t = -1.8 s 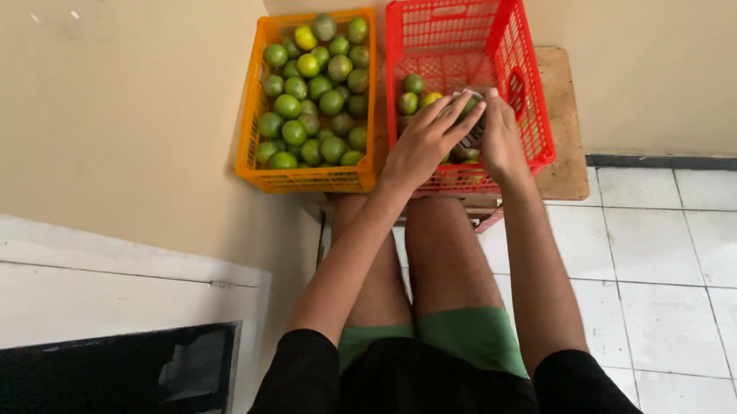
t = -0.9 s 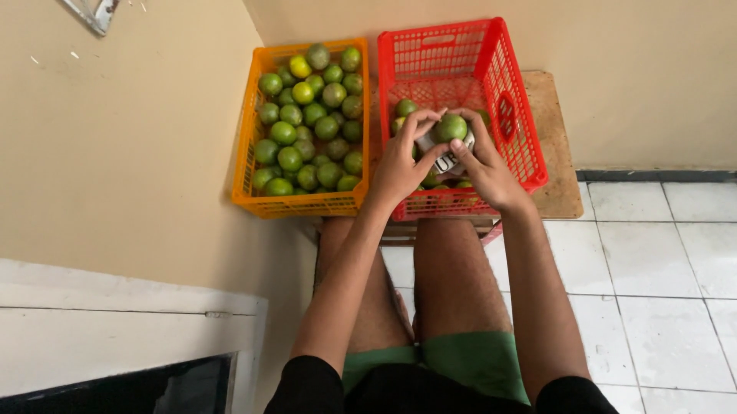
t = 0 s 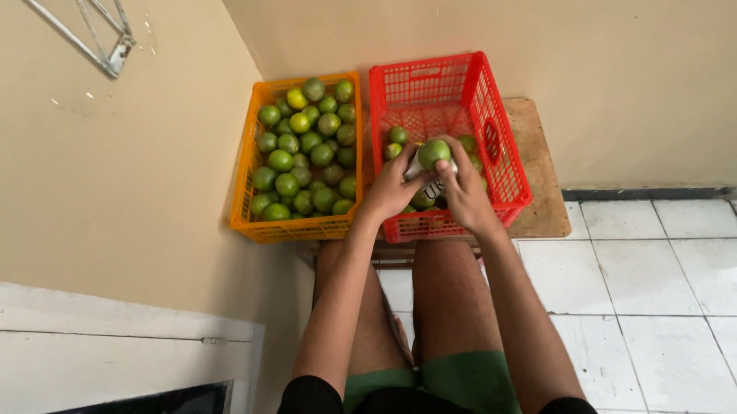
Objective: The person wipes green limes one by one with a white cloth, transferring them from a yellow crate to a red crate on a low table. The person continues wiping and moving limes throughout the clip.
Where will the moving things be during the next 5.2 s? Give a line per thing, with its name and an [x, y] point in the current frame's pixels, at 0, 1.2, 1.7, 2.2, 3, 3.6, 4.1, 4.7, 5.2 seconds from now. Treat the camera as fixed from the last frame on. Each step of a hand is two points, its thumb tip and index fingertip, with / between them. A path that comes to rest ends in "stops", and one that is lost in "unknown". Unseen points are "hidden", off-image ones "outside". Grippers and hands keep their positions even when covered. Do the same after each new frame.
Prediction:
green lime: [434, 154] [448, 145] [460, 141] [441, 150] [442, 150] hidden hidden hidden hidden
white cloth with black lettering: [431, 177] [429, 143] [423, 147] [417, 143] [424, 144] [447, 149] [443, 147] [442, 153] [434, 158]
left hand: [439, 174]/[435, 155] [420, 160]/[427, 125] [413, 167]/[413, 148] [408, 160]/[411, 134] [420, 165]/[423, 135] [430, 176]/[454, 133] [423, 171]/[449, 133] [425, 180]/[454, 150] [442, 180]/[448, 148]
right hand: [438, 160]/[432, 136] [441, 152]/[448, 126] [458, 146]/[465, 125] [438, 159]/[448, 129] [432, 159]/[445, 134] [436, 169]/[454, 137] [434, 166]/[453, 130] [427, 172]/[448, 137] [429, 183]/[439, 146]

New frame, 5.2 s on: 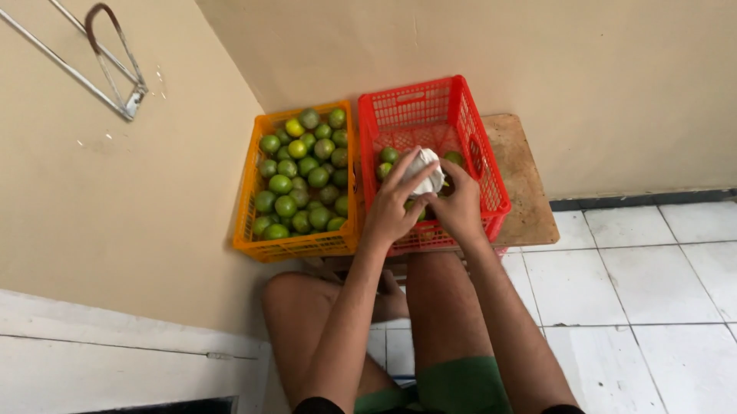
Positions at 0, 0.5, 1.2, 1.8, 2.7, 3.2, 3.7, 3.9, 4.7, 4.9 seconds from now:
white cloth with black lettering: [425, 173] [416, 166] [439, 174] [417, 161] [441, 185] [431, 185] [433, 197] [434, 200] [432, 180] [428, 175]
left hand: [434, 193]/[437, 163] [424, 175]/[420, 147] [435, 189]/[456, 178] [417, 174]/[424, 149] [436, 200]/[454, 182] [434, 203]/[443, 181] [431, 211]/[449, 196] [430, 215]/[449, 199] [428, 198]/[448, 182] [426, 191]/[441, 171]
right hand: [424, 196]/[431, 162] [418, 193]/[429, 160] [431, 193]/[437, 157] [422, 185]/[435, 158] [432, 191]/[441, 159] [436, 197]/[441, 168] [429, 210]/[429, 179] [432, 214]/[432, 182] [430, 192]/[432, 177] [426, 197]/[428, 175]

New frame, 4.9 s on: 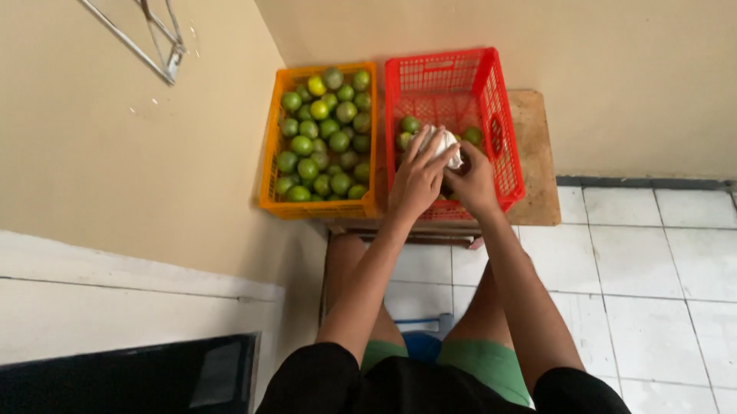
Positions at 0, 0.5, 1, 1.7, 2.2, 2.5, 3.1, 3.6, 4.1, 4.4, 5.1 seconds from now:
white cloth with black lettering: [444, 147] [447, 146] [448, 146] [445, 141] [437, 137] [436, 138] [429, 137] [427, 138] [430, 137] [432, 144] [435, 151]
left hand: [440, 163]/[460, 145] [445, 159]/[464, 144] [442, 160]/[463, 141] [439, 157]/[456, 132] [435, 149]/[443, 125] [432, 150]/[438, 123] [428, 152]/[433, 128] [427, 150]/[427, 121] [449, 156]/[430, 114] [461, 168]/[439, 116] [462, 171]/[454, 138]
right hand: [439, 169]/[444, 146] [439, 166]/[446, 137] [441, 168]/[451, 141] [440, 164]/[448, 136] [442, 164]/[442, 138] [447, 157]/[449, 133] [443, 159]/[442, 140] [447, 159]/[443, 141] [451, 153]/[446, 134] [456, 155]/[450, 146] [463, 154]/[463, 120]

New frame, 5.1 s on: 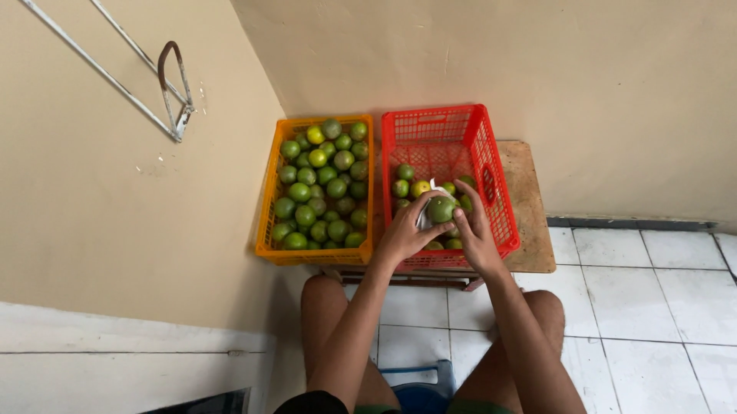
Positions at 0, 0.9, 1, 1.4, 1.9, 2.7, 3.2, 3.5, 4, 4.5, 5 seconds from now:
green lime: [440, 209] [425, 198] [429, 201] [429, 201] [428, 200] hidden hidden hidden [428, 200] hidden hidden
white cloth with black lettering: [431, 207] [457, 191] [452, 193] [442, 190] [443, 190] [431, 188] stops
left hand: [459, 228]/[449, 194] [441, 210]/[424, 181] [441, 215]/[426, 189] [426, 219]/[429, 183] [425, 218]/[428, 183] [421, 218]/[423, 195] [428, 213]/[417, 197] [427, 215]/[415, 188] [435, 219]/[423, 188] stops
right hand: [459, 210]/[457, 177] [461, 201]/[473, 193] [447, 203]/[469, 171] [439, 213]/[436, 178] [442, 213]/[441, 180] [438, 215]/[421, 191] [425, 202]/[414, 176] [424, 207]/[412, 181] [437, 202]/[426, 177] [426, 204]/[421, 181] [425, 201]/[419, 184]

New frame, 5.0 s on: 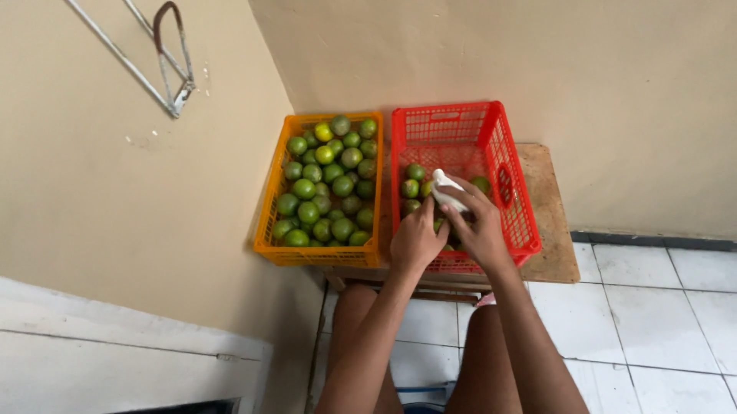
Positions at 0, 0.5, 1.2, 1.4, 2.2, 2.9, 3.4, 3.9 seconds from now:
white cloth with black lettering: [449, 191] [454, 194] [460, 187] [464, 186] [467, 191] [459, 190] [454, 194] [468, 192]
right hand: [442, 205]/[436, 188] [446, 210]/[439, 192] [457, 192]/[451, 177] [459, 197]/[461, 173] [468, 193]/[484, 162] [462, 197]/[469, 179] [448, 211]/[459, 186] [461, 202]/[477, 188]

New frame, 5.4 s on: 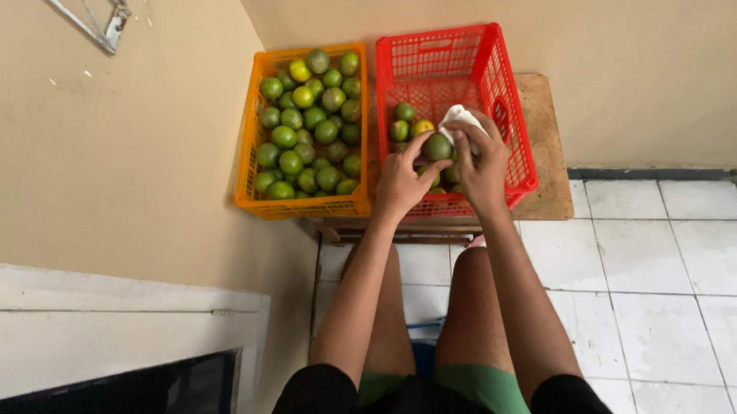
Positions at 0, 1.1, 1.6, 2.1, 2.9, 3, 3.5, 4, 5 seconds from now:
green lime: [438, 147] [438, 143] [431, 141] [447, 155] [440, 156] [435, 156] [441, 152] [448, 151] [433, 165]
white cloth with black lettering: [462, 125] [462, 136] [466, 132] [469, 142] [457, 143] [453, 145] [462, 138] [464, 129] [460, 158]
left hand: [452, 164]/[436, 131] [444, 154]/[438, 127] [431, 149]/[430, 130] [450, 167]/[444, 140] [449, 169]/[438, 150] [446, 168]/[439, 143] [448, 169]/[436, 138] [452, 168]/[445, 137] [433, 179]/[430, 153]
right hand: [458, 132]/[444, 125] [451, 153]/[442, 136] [466, 146]/[449, 129] [453, 158]/[444, 144] [455, 158]/[431, 147] [448, 160]/[427, 147] [465, 144]/[444, 127] [469, 127]/[447, 119] [449, 162]/[442, 146]

